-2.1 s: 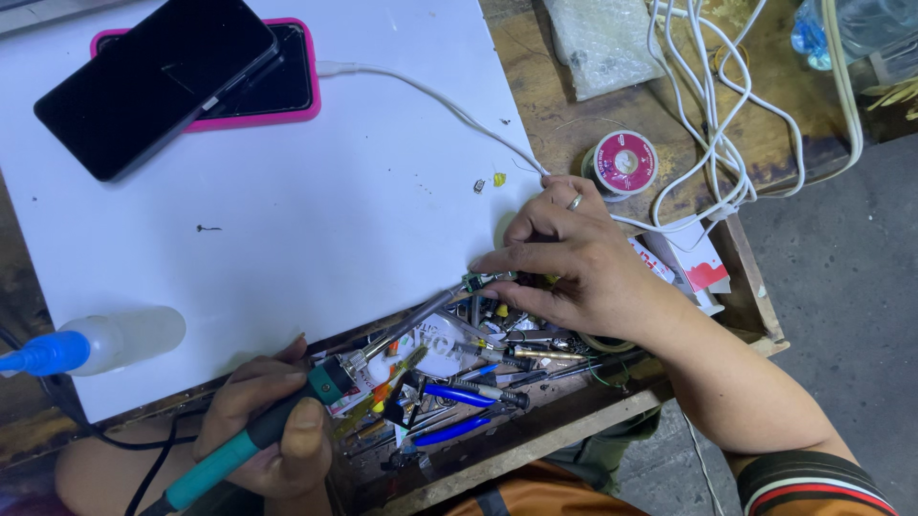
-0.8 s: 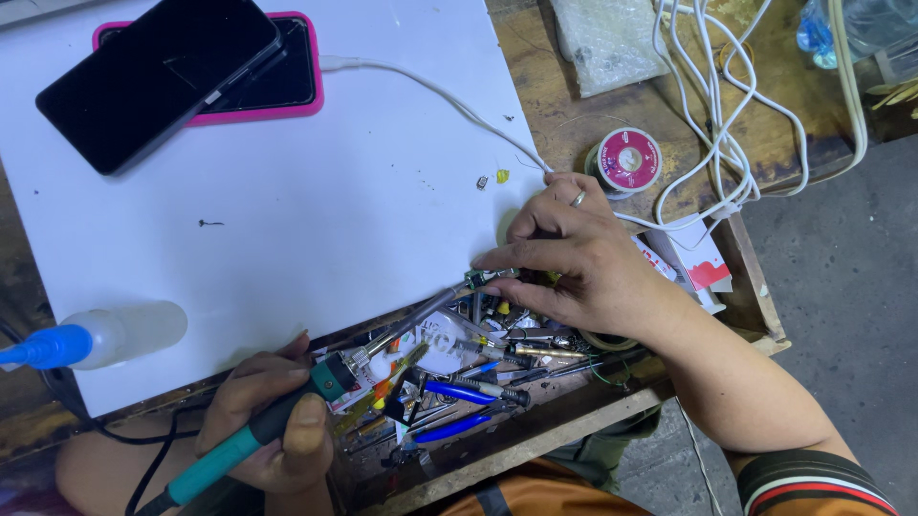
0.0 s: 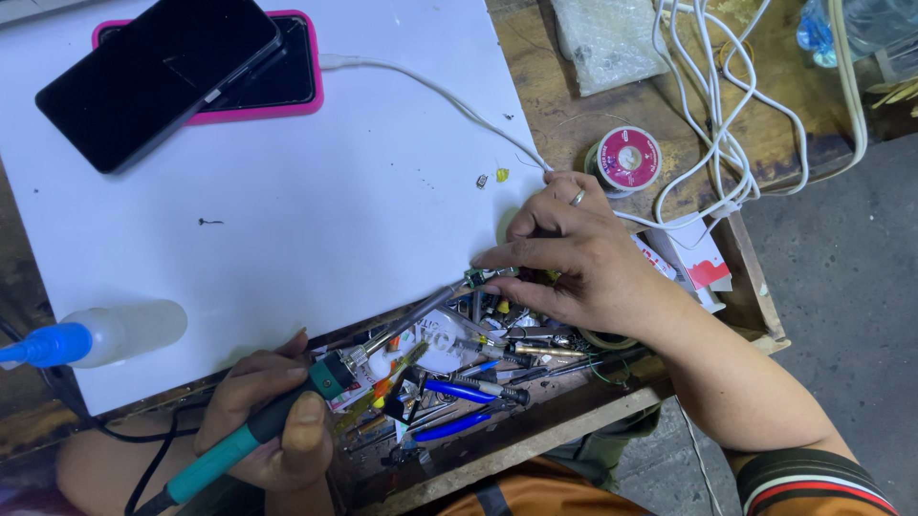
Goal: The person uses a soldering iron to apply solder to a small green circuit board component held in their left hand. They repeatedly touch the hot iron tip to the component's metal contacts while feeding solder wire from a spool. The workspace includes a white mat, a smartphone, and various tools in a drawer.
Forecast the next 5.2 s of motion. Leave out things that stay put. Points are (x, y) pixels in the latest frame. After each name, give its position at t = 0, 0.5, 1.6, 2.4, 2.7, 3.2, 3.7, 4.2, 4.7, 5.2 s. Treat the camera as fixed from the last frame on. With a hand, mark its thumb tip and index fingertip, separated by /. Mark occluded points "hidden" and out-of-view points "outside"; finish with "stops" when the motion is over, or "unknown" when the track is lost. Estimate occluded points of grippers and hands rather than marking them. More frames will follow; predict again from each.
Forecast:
green and black soldering iron: (328, 378) (330, 378) (311, 374) (308, 370) (312, 368) (320, 369) (324, 373) (334, 370) (334, 373) (354, 386)
small green circuit board: (489, 274) (489, 274) (489, 257) (489, 257) (489, 257) (488, 262) (486, 263) (494, 264) (502, 268) (513, 276)
small yellow flux lump: (502, 175) (502, 175) (502, 175) (504, 196) (497, 212) (486, 237) (475, 262) (471, 265) (490, 253) (489, 258)
left hand: (307, 393)/(296, 375) (313, 395)/(299, 376) (287, 392)/(277, 372) (282, 388)/(271, 371) (283, 388)/(275, 371) (298, 390)/(279, 360) (298, 389)/(290, 370) (315, 384)/(301, 365) (318, 391)/(303, 368) (343, 399)/(321, 381)
right hand: (500, 295)/(485, 266) (500, 295)/(485, 266) (510, 277)/(497, 231) (525, 204)/(521, 190) (506, 250)/(501, 235) (505, 254)/(500, 239) (495, 272)/(486, 251) (493, 279)/(479, 257) (513, 265)/(503, 255) (511, 276)/(508, 265)

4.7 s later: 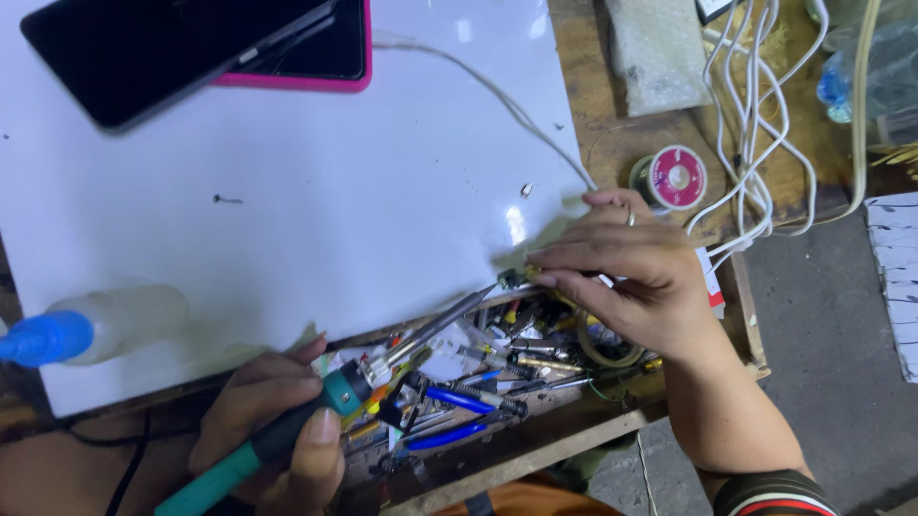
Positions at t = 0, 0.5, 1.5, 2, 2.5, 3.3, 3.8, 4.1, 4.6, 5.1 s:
green and black soldering iron: (344, 388) (363, 401) (381, 404) (381, 403) (382, 401) (375, 404) (376, 400) (377, 398) (373, 398) (351, 418)
small yellow flux lump: (531, 269) (528, 274) (522, 282) (519, 285) (519, 287) (518, 292) (512, 290) (512, 290) (528, 273) hidden
left hand: (328, 410)/(307, 381) (351, 416)/(323, 396) (379, 417)/(342, 398) (379, 416)/(341, 395) (379, 414)/(344, 393) (370, 414)/(338, 397) (373, 412)/(341, 395) (373, 412)/(341, 393) (364, 414)/(335, 393) (338, 427)/(311, 411)
right hand: (549, 283)/(542, 272) (545, 293)/(545, 283) (539, 290)/(536, 280) (540, 289)/(536, 278) (542, 290)/(532, 280) (541, 295)/(530, 285) (533, 296)/(522, 284) (533, 296)/(522, 284) (550, 271)/(542, 266) (558, 259)/(555, 232)

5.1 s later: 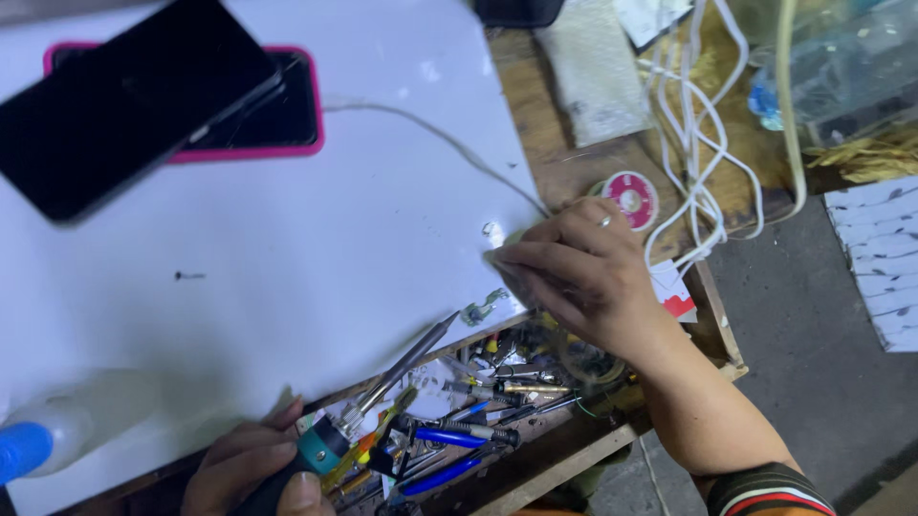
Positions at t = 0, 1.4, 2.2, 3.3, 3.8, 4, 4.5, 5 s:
green and black soldering iron: (321, 446) (289, 411) (278, 427) (309, 472) stops
thin solder wire strand: hidden hidden (507, 342) (482, 338) stops
left hand: (307, 456)/(280, 441) (259, 435)/(247, 419) (250, 448)/(231, 433) (283, 487)/(257, 470) (296, 484)/(266, 464) (293, 482)/(266, 464) (289, 482)/(265, 464) (293, 488)/(264, 468)
right hand: (518, 275)/(513, 249) (583, 232)/(594, 216) (523, 352)/(525, 336) (502, 348)/(502, 331) stops

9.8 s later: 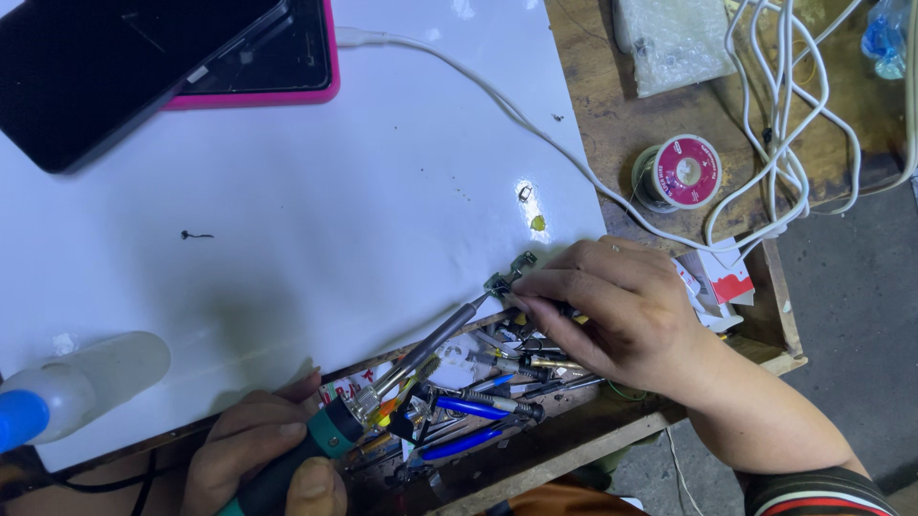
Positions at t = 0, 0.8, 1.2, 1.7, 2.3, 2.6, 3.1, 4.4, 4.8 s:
green and black soldering iron: (334, 429) (321, 418) (415, 368) (496, 325) (481, 313) (367, 392) (299, 468) (337, 459) (342, 457)
thin solder wire strand: (509, 295) (512, 306) (517, 328) (537, 351) (533, 348) (524, 307) (515, 304) stops
left hand: (319, 450)/(282, 419) (311, 460)/(273, 423) (471, 418)/(455, 416) (523, 363)/(539, 374) (506, 352)/(531, 356) (360, 459)/(322, 363) (275, 468)/(292, 463) (321, 466)/(295, 455) (329, 459)/(298, 450)
right hand: (526, 306)/(527, 285) (526, 318)/(530, 296) (549, 337)/(549, 316) (553, 356)/(556, 337) (559, 357)/(559, 337) (543, 320)/(556, 300) (531, 312)/(543, 294) (529, 317)/(541, 303) (526, 317)/(540, 304)

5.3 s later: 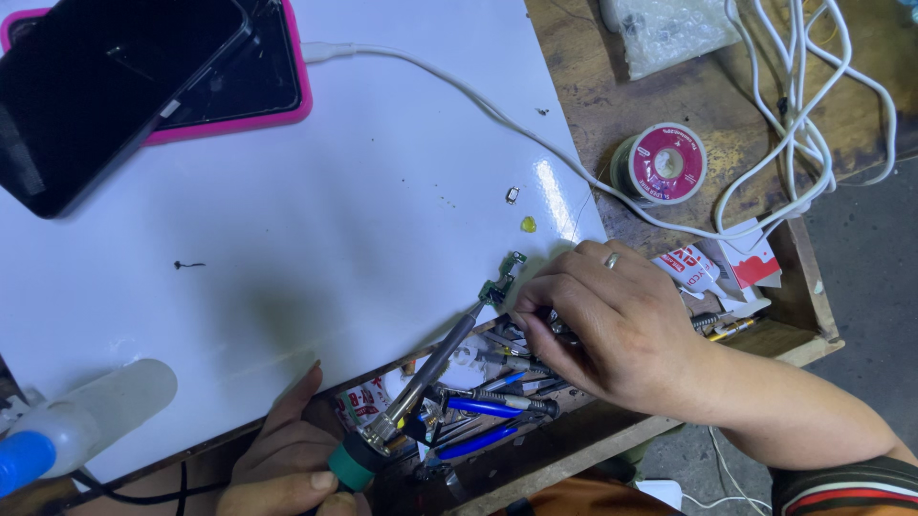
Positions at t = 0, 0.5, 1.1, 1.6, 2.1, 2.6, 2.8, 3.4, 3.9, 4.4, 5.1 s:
green and black soldering iron: (356, 460) (353, 459) (345, 463) (336, 454) (322, 446) (334, 450) (336, 452) (341, 451) (345, 451) stops
thin solder wire strand: (509, 307) (505, 310) (514, 301) (550, 264) (520, 306) (505, 322) (497, 319) stops
left hand: (343, 465)/(318, 457) (342, 462)/(312, 455) (337, 455)/(309, 456) (321, 431)/(319, 423) (311, 420)/(320, 412) (298, 423)/(314, 420) (313, 438)/(317, 452) (318, 454)/(293, 454) (335, 445)/(299, 448) (331, 444)/(297, 450) (336, 451)/(298, 452)
right hand: (526, 318)/(533, 304) (522, 320)/(528, 306) (531, 305)/(535, 286) (560, 262)/(572, 245) (548, 308)/(562, 288) (532, 331)/(529, 316) (524, 329)/(521, 311) (522, 325)/(520, 311) (521, 329)/(518, 309) stops

